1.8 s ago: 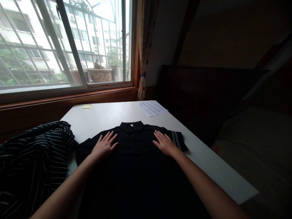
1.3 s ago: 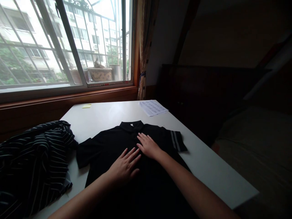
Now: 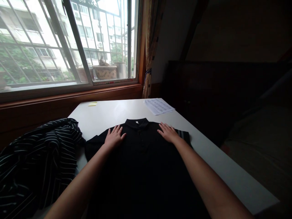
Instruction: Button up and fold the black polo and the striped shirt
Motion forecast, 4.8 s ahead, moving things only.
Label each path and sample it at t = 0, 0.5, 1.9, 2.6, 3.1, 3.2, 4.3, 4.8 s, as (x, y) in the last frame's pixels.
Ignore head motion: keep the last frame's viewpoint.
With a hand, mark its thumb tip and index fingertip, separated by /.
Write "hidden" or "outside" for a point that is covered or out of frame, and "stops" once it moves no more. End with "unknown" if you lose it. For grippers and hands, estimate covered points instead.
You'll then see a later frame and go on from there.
left hand: (126, 134)/(123, 127) (113, 134)/(112, 127) (174, 161)/(172, 148) (169, 144)/(168, 137) (153, 134)/(156, 128) (151, 129)/(153, 126) (151, 138)/(154, 131) (151, 155)/(152, 143)
right hand: (158, 130)/(159, 124) (177, 131)/(178, 128) (183, 136)/(184, 135) (175, 128)/(173, 123) (160, 144)/(156, 136) (164, 143)/(160, 136) (171, 140)/(166, 133) (150, 133)/(152, 126)

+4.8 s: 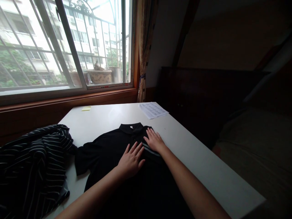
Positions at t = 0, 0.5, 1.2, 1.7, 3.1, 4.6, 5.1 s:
black polo shirt: (135, 170) (135, 173) (135, 173) (134, 173) (134, 171) (133, 174) (133, 177)
left hand: (145, 161)/(146, 148) (132, 174)/(136, 158) (111, 158)/(112, 147) (88, 146)/(89, 138) (89, 142)/(83, 132) (87, 143)/(90, 134) (103, 139)/(109, 127)
right hand: (144, 137)/(146, 130) (144, 139)/(147, 132) (141, 143)/(145, 134) unknown

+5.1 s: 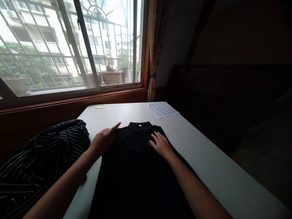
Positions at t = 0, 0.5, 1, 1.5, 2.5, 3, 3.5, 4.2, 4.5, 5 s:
left hand: (114, 134)/(120, 123) (124, 164)/(131, 158) (104, 163)/(111, 153) (103, 161)/(109, 157) (105, 167)/(118, 159) (106, 172)/(118, 165) (107, 167)/(116, 161) (109, 167)/(116, 162) (109, 164)/(117, 158) (112, 170)/(117, 159)
right hand: (151, 141)/(152, 135) (151, 141)/(152, 135) (142, 133)/(141, 129) (121, 131)/(121, 126) (117, 137)/(114, 135) (117, 137)/(117, 130) (118, 139)/(117, 135) (152, 131)/(156, 126) (152, 139)/(155, 132) unknown

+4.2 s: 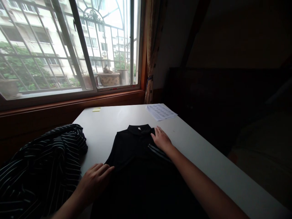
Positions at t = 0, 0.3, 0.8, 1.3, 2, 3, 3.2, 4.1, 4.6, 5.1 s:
left hand: (108, 174)/(116, 168) (108, 172)/(116, 165) (112, 178)/(117, 165) (110, 175)/(114, 173) (139, 143)/(139, 134) (138, 145)/(140, 138) (136, 141)/(135, 134) (133, 138)/(131, 132) (134, 137)/(135, 131) (138, 144)/(140, 137)
right hand: (152, 135)/(155, 128) (151, 143)/(154, 135) unknown

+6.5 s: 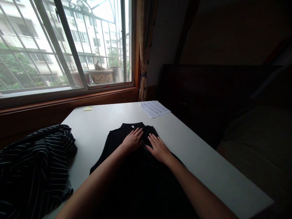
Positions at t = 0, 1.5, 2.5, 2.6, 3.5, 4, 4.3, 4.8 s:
left hand: (142, 141)/(144, 133) (147, 139)/(148, 133) (128, 144)/(133, 138) (128, 145)/(132, 138) (108, 142)/(108, 134) (108, 140)/(110, 132) (107, 141)/(110, 133) (120, 127)/(119, 125)

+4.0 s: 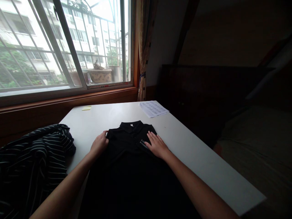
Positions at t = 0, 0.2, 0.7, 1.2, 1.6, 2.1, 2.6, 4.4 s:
black polo shirt: (135, 168) (134, 168) (133, 167) (132, 162) (132, 158) (129, 154) (131, 160) (164, 170)
left hand: (106, 139)/(109, 132) (106, 141)/(108, 133) (119, 127)/(118, 125) unknown
right hand: (145, 143)/(148, 134) (146, 143)/(148, 134) (146, 143)/(148, 134) (146, 142)/(147, 133) (142, 136)/(144, 128) (137, 129)/(137, 123) (160, 143)/(159, 135) (213, 159)/(213, 160)

